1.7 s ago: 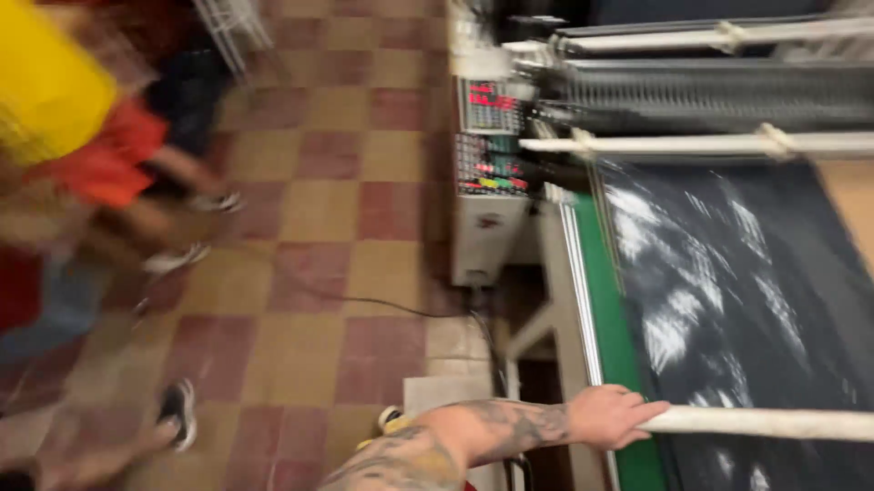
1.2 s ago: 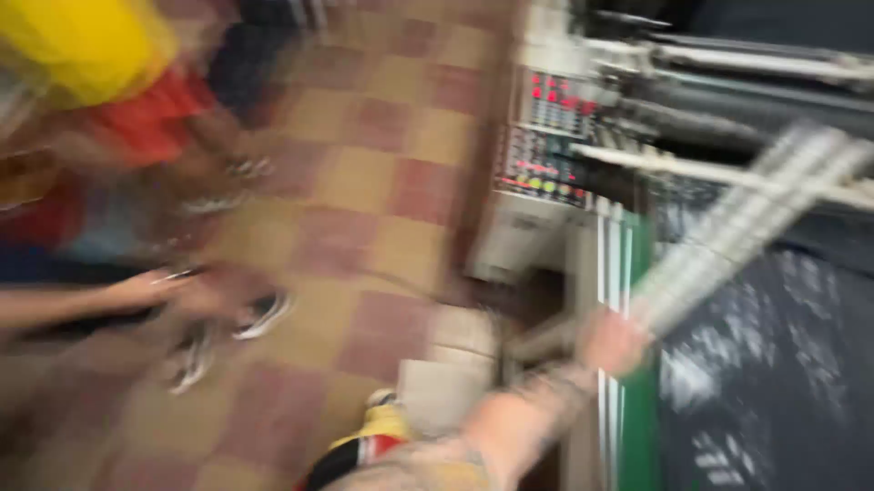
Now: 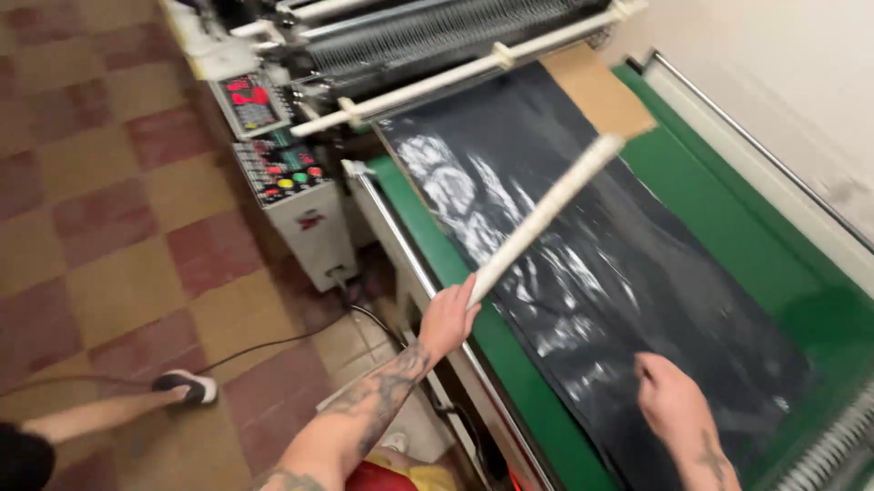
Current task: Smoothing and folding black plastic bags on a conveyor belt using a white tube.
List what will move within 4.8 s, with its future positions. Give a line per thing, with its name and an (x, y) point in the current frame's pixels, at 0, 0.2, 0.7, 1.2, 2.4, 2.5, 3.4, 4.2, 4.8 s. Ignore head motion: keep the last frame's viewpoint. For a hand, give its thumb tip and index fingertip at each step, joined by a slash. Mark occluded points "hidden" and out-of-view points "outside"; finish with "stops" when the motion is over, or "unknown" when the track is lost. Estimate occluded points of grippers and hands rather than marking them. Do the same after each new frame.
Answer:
white tube: (535, 225) (488, 171) (459, 188) (674, 419) (463, 158) (463, 168) (447, 220) (462, 151) (522, 233)
stack of black plastic bags: (601, 273) (592, 267) (584, 263) (612, 239) (576, 256) (578, 250) (765, 387) outside outside
left hand: (480, 306)/(474, 275) (453, 262)/(440, 236) (440, 246)/(430, 218) (568, 455)/(587, 424) (439, 249)/(418, 223) (441, 250)/(422, 226) (441, 248)/(432, 226) (435, 245)/(425, 220) (466, 293)/(469, 264)
right hand: (651, 380)/(638, 378) (666, 379)/(654, 371) (624, 369)/(623, 349) (614, 391)/(602, 383) (600, 391)/(611, 370) (604, 394)/(614, 375) (603, 395)/(609, 386) (606, 399)/(612, 378) (607, 399)/(610, 389)

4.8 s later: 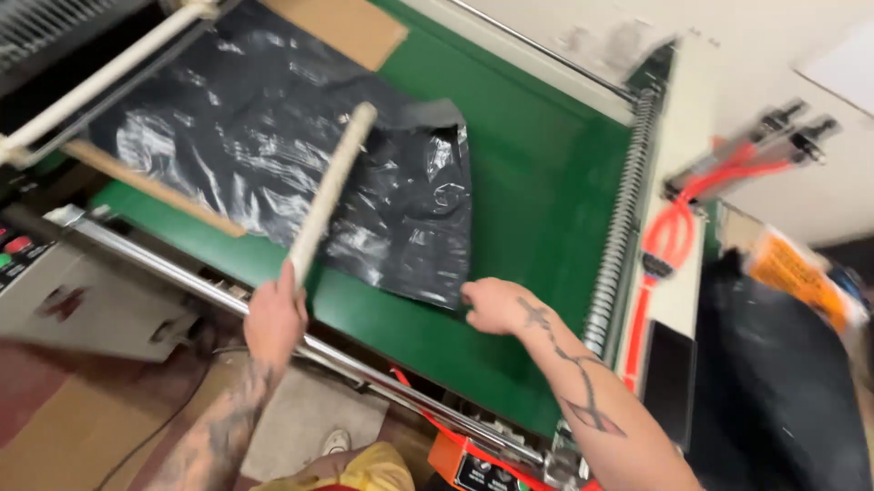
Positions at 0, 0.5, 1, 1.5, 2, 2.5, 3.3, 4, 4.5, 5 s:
white tube: (325, 205) (521, 328) (233, 154) (210, 164) (177, 145) (308, 203) (401, 224) (204, 195) (490, 300) (399, 222)
stack of black plastic bags: (287, 157) (358, 171) (385, 202) (388, 201) (385, 199) (372, 193) (381, 187) (400, 191) (371, 166) (377, 189)
left hand: (302, 293)/(288, 263) (460, 392)/(469, 354) (243, 271)/(215, 245) (229, 259)/(202, 236) (216, 256)/(183, 238) (289, 297)/(272, 268) (322, 325)/(320, 293) (220, 268)/(190, 244) (442, 382)/(445, 349) (326, 332)/(320, 298)
right hand: (470, 315)/(470, 304) (485, 319)/(483, 324) (482, 307)/(485, 303) (484, 306)/(481, 301) (478, 308)/(474, 301) (465, 314)/(465, 307) (463, 328)/(461, 322) (419, 325)/(426, 286) (429, 332)/(445, 287) (444, 331)/(454, 297)

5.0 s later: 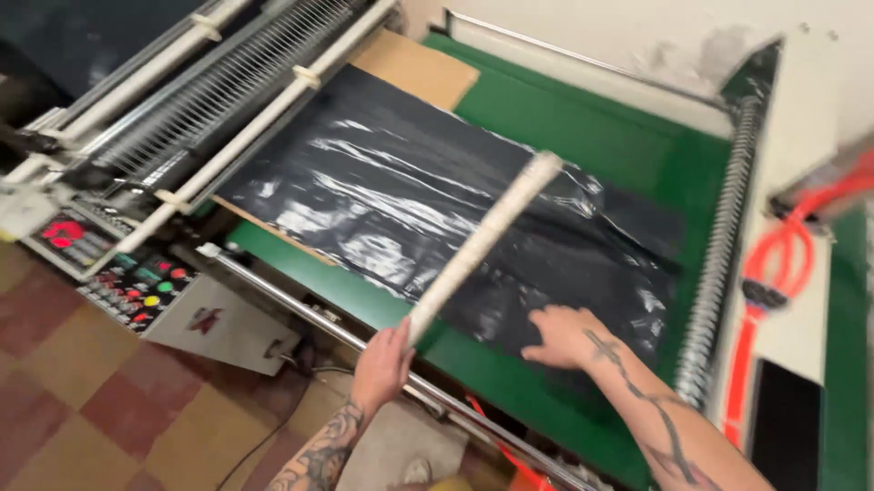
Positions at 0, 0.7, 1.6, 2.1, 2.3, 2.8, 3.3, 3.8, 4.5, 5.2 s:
white tube: (478, 248) (321, 225) (467, 273) (272, 214) (286, 216) (528, 366) (487, 289) (276, 229) (551, 305) (320, 208)
stack of black plastic bags: (457, 218) (469, 228) (449, 238) (472, 217) (472, 233) (406, 212) (431, 237) (444, 236) (427, 193) (434, 231)
left hand: (412, 351)/(407, 318) (329, 292)/(309, 269) (413, 345)/(413, 314) (311, 293)/(286, 278) (317, 292)/(284, 274) (513, 421)/(511, 381) (427, 373)/(425, 337) (309, 294)/(280, 278) (498, 400)/(489, 362) (329, 310)/(302, 288)
right hand: (523, 353)/(533, 321) (522, 359)/(530, 328) (529, 348)/(538, 336) (526, 342)/(529, 322) (526, 354)/(527, 330) (529, 362)/(526, 350) (527, 364)/(528, 345) (518, 373)/(525, 349) (527, 367)/(533, 370) (529, 368)/(523, 358)

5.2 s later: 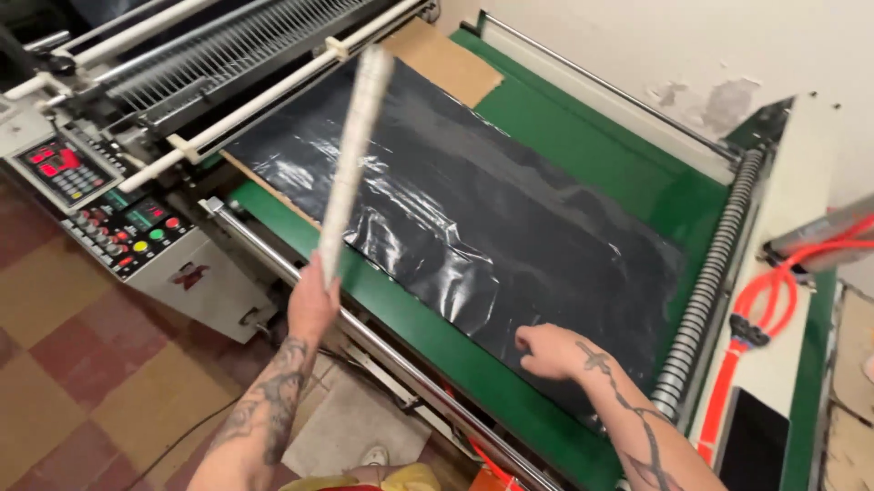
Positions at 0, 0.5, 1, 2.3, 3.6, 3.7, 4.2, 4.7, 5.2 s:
white tube: (347, 177) (308, 172) (576, 325) (371, 206) (295, 169) (287, 156) (486, 264) (519, 278) (282, 161)
stack of black plastic bags: (457, 218) (470, 225) (444, 191) (465, 221) (480, 226) (479, 227) (446, 179) (467, 227) (474, 221)
left hand: (338, 279)/(317, 252) (316, 251)/(292, 225) (513, 408)/(517, 367) (360, 279)/(343, 252) (320, 253)/(293, 235) (314, 251)/(284, 233) (434, 342)/(434, 307) (446, 353)/(448, 319) (308, 245)/(281, 228)
right hand: (529, 361)/(522, 351) (527, 355)/(521, 344) (531, 358)/(534, 361) (522, 353)/(522, 349) (505, 383)/(501, 314) (505, 368)/(501, 310) (530, 379)/(550, 369) (538, 355)/(538, 338) (528, 354)/(533, 332)

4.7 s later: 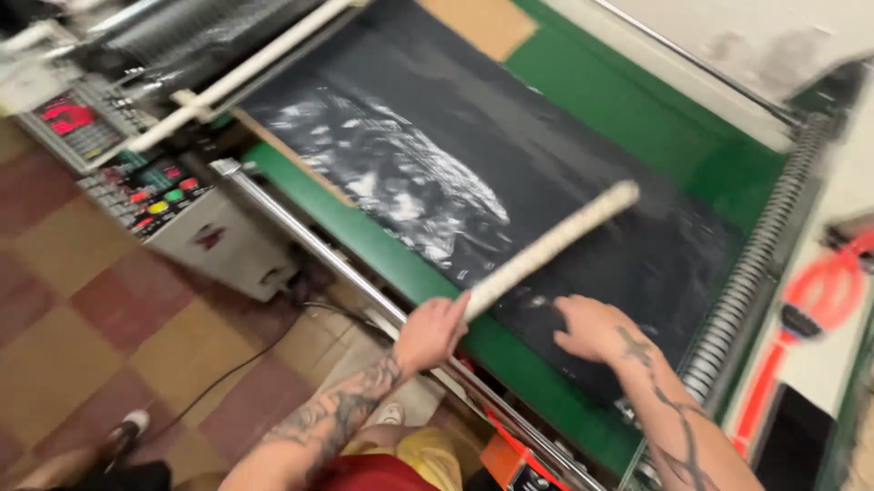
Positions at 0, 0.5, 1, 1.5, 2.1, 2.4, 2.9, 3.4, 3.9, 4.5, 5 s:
white tube: (544, 254) (298, 123) (404, 196) (614, 319) (602, 267) (587, 265) (368, 166) (369, 163) (367, 162) (329, 152) (420, 203)
stack of black plastic bags: (492, 198) (490, 193) (513, 188) (508, 165) (462, 142) (451, 170) (447, 171) (503, 208) (615, 287) (755, 378) outside
left hand: (465, 327)/(468, 293) (326, 213)/(298, 195) (391, 267)/(376, 238) (537, 398)/(544, 358) (547, 337)/(553, 299) (526, 325)/(531, 289) (361, 248)/(342, 219) (355, 241)/(339, 214) (353, 240)/(336, 213) (342, 236)/(317, 214) (392, 277)/(383, 247)
right hand: (560, 334)/(561, 316) (550, 332)/(556, 310) (518, 320)/(525, 294) (542, 341)/(555, 325) (536, 375)/(571, 343) (548, 375)/(566, 351) (552, 374)/(573, 367) (491, 362)/(508, 344) (514, 355)/(525, 327) (507, 355)/(518, 326) (496, 346)/(509, 331)

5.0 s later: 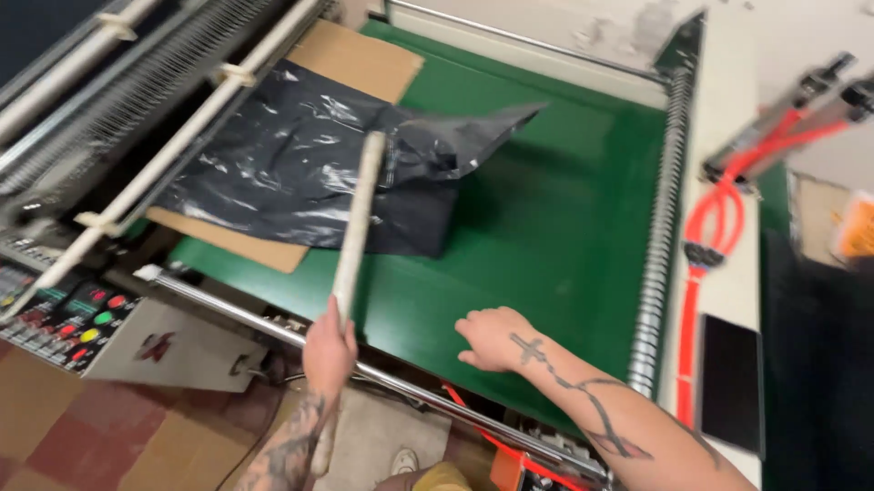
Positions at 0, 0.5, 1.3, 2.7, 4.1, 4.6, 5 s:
white tube: (355, 245) (513, 324) (445, 294) (441, 308) (285, 247) (550, 314) (410, 232)
stack of black plastic bags: (328, 164) (377, 190) (387, 218) (379, 190) (391, 199) (371, 198) (376, 212)
left hand: (349, 323)/(332, 298) (452, 385)/(460, 350) (386, 356)/(392, 323) (440, 361)/(426, 330) (304, 306)/(275, 285) (492, 393)/(494, 359) (373, 338)/(359, 309)
right hand: (460, 357)/(469, 338) (518, 297)/(543, 306) (480, 357)/(491, 330) (454, 320)/(455, 287) (445, 338)/(452, 312) (506, 336)/(527, 339) (474, 316)/(480, 286)

